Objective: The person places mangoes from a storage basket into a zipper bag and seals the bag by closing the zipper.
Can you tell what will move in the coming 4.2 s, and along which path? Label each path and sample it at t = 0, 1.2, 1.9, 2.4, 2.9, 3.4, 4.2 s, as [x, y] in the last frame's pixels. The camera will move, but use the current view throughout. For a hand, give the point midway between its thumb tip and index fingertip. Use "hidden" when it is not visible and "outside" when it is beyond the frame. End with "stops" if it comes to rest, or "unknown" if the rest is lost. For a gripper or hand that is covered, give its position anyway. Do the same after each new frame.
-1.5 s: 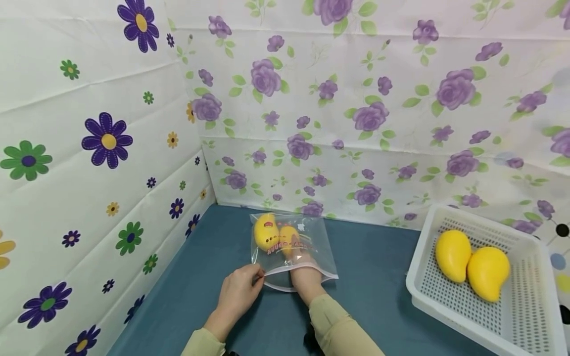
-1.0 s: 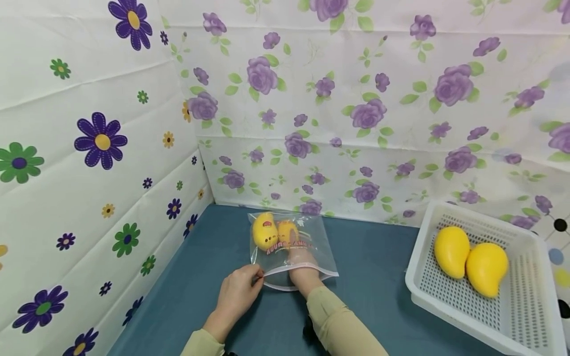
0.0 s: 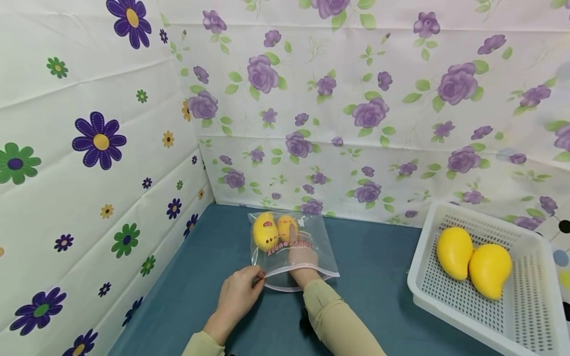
right hand: [289, 233] [289, 272] [312, 284] [339, 277] [382, 261] [415, 257] [444, 261]

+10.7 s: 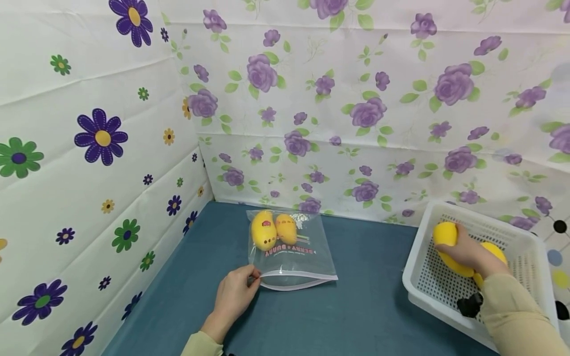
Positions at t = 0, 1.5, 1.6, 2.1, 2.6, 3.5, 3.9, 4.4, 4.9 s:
yellow mango: hidden [433, 252] [430, 252] [418, 255] [408, 257] [361, 271] [340, 284] [330, 292] [326, 292]

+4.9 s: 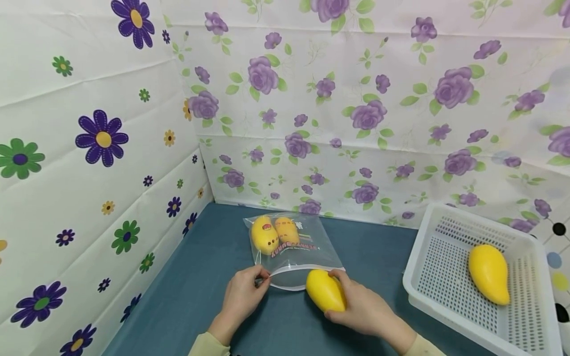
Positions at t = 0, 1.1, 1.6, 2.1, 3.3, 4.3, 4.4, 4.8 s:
yellow mango: [326, 294] [317, 286] [313, 274] [307, 269] [310, 243] [309, 243] [309, 243] [307, 238]
right hand: [322, 290] [317, 291] [312, 287] [306, 286] [301, 256] [300, 266] [300, 265] [297, 260]

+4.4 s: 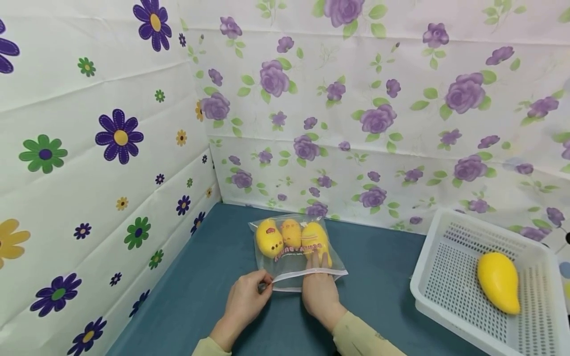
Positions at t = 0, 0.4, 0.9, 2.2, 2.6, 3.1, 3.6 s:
yellow mango: [316, 244] [314, 240] [311, 233] stops
right hand: [306, 267] [303, 261] [298, 256] [300, 274] [309, 285] [330, 280] [366, 274]

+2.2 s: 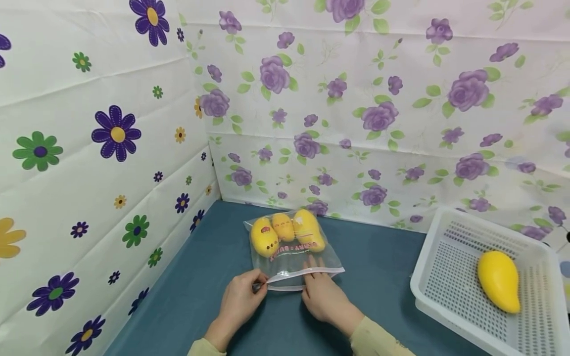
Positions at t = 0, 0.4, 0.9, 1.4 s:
right hand: [300, 273] [309, 283] [329, 279] [366, 273]

